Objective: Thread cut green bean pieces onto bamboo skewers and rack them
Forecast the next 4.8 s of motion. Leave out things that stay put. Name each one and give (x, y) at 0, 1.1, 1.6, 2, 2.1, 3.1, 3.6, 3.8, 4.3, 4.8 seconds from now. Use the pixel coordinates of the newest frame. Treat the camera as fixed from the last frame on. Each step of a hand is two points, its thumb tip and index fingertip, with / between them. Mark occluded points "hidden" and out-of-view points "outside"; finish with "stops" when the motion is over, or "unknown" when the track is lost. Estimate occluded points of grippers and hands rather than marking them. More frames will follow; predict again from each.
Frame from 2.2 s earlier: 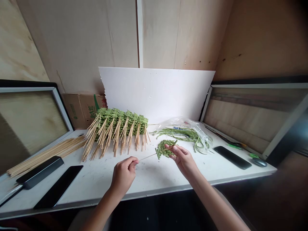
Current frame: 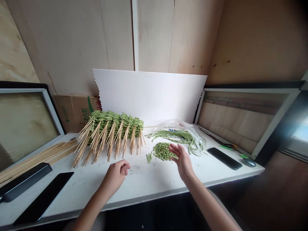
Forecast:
bamboo skewer with bean pieces: (144, 160) (131, 170) (130, 170) (129, 169) (129, 170) (124, 171) (120, 171) (120, 170) (109, 172) (109, 172)
long green bean: hidden (181, 131) (176, 132) (173, 132) (172, 133) hidden hidden hidden (163, 86) (119, 146)
cut green bean piece: (150, 157) (137, 169) (135, 169) (134, 168) (134, 168) (131, 168) (128, 168) (128, 167) (122, 169) (122, 169)
left hand: (128, 165)/(129, 171) (117, 168)/(115, 173) (114, 168)/(112, 173) (114, 168)/(112, 173) (113, 168)/(111, 173) (109, 177)/(110, 178) (104, 176)/(107, 176) (104, 174)/(105, 174) (105, 157)/(107, 159) (116, 154)/(123, 157)
right hand: (178, 144)/(172, 145) (175, 134)/(176, 132) unknown

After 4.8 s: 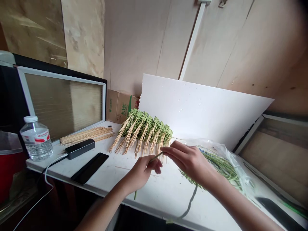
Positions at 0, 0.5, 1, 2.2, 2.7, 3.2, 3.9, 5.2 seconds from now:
long green bean: (163, 153) (168, 165) (156, 191) (150, 183) (151, 183) (152, 184) (157, 193) (155, 188)
left hand: (157, 159)/(161, 164) (139, 153)/(141, 154) (164, 175)/(169, 169) (185, 186)/(184, 189) (189, 194)/(187, 192) (189, 192)/(189, 196) (193, 200)/(189, 213) (188, 193)/(186, 194)
right hand: (168, 155)/(161, 149) (202, 181)/(195, 174) (186, 185)/(181, 175) (187, 192)/(184, 190) (190, 193)/(188, 196) (191, 193)/(188, 192) (196, 199)/(192, 202) (195, 191)/(190, 187)

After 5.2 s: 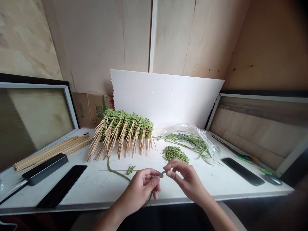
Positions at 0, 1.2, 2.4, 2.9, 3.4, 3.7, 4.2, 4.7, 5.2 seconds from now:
left hand: (161, 176)/(163, 177) (163, 179)/(163, 181) (172, 194)/(170, 209) (165, 183)/(164, 190) (160, 174)/(162, 181) (158, 172)/(162, 170) (163, 177)/(160, 164) (162, 180)/(162, 180) (162, 186)/(162, 197)
right hand: (167, 172)/(164, 169) (167, 181)/(165, 179) (170, 196)/(170, 198) (167, 182)/(167, 186) (169, 163)/(167, 165) (170, 165)/(169, 168) (161, 180)/(159, 177) (166, 180)/(165, 177) (162, 185)/(165, 189)

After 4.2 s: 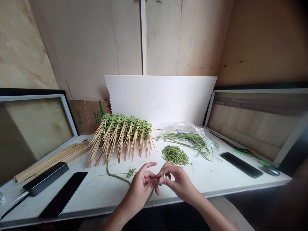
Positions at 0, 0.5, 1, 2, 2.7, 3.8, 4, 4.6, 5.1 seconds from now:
left hand: (161, 176)/(158, 164) (160, 179)/(161, 180) (161, 186)/(161, 196) (162, 181)/(160, 192) (157, 176)/(161, 170) (163, 183)/(163, 188) (162, 186)/(163, 191) (158, 173)/(161, 172) (160, 176)/(156, 170)
right hand: (159, 179)/(157, 177) (163, 179)/(163, 176) (160, 184)/(163, 188) (163, 177)/(164, 182) (171, 159)/(171, 170) (161, 178)/(163, 185) (162, 183)/(163, 187) (169, 163)/(171, 167) (168, 165)/(165, 170)

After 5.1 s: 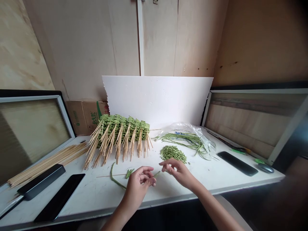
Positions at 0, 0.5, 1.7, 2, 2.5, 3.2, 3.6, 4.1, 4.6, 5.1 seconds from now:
long green bean: (125, 187) (126, 185) (126, 186) (126, 185) (129, 182) (129, 183) (125, 181) (126, 180) (126, 181) (126, 183)
left hand: (157, 176)/(154, 170) (156, 176)/(157, 178) (152, 172)/(157, 172) (154, 174)/(156, 172) (157, 180)/(157, 176) (158, 180)/(160, 184) (154, 174)/(156, 180) (151, 172)/(158, 171) (154, 176)/(155, 172) (155, 177)/(158, 180)
right hand: (165, 165)/(163, 170) (160, 178)/(159, 174) (167, 163)/(167, 164) (169, 163)/(172, 169) (160, 177)/(159, 177) (159, 178)/(159, 181) (163, 167)/(162, 169) (170, 161)/(170, 169) (158, 176)/(157, 176) (158, 176)/(156, 180)

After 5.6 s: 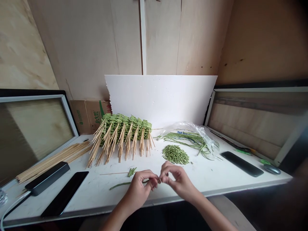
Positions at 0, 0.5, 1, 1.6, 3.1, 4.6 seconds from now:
long green bean: (130, 183) (129, 179) (130, 182) (146, 187) (143, 185) (140, 207)
left hand: (158, 179)/(160, 186) (154, 172)/(160, 173) (158, 177)/(159, 170) (156, 178)/(160, 184) (160, 178)/(157, 169) (158, 175)/(158, 180)
right hand: (162, 176)/(162, 179) (171, 164)/(172, 167) (159, 176)/(158, 178) (161, 176)/(161, 182) (165, 170)/(163, 168) (170, 162)/(172, 167)

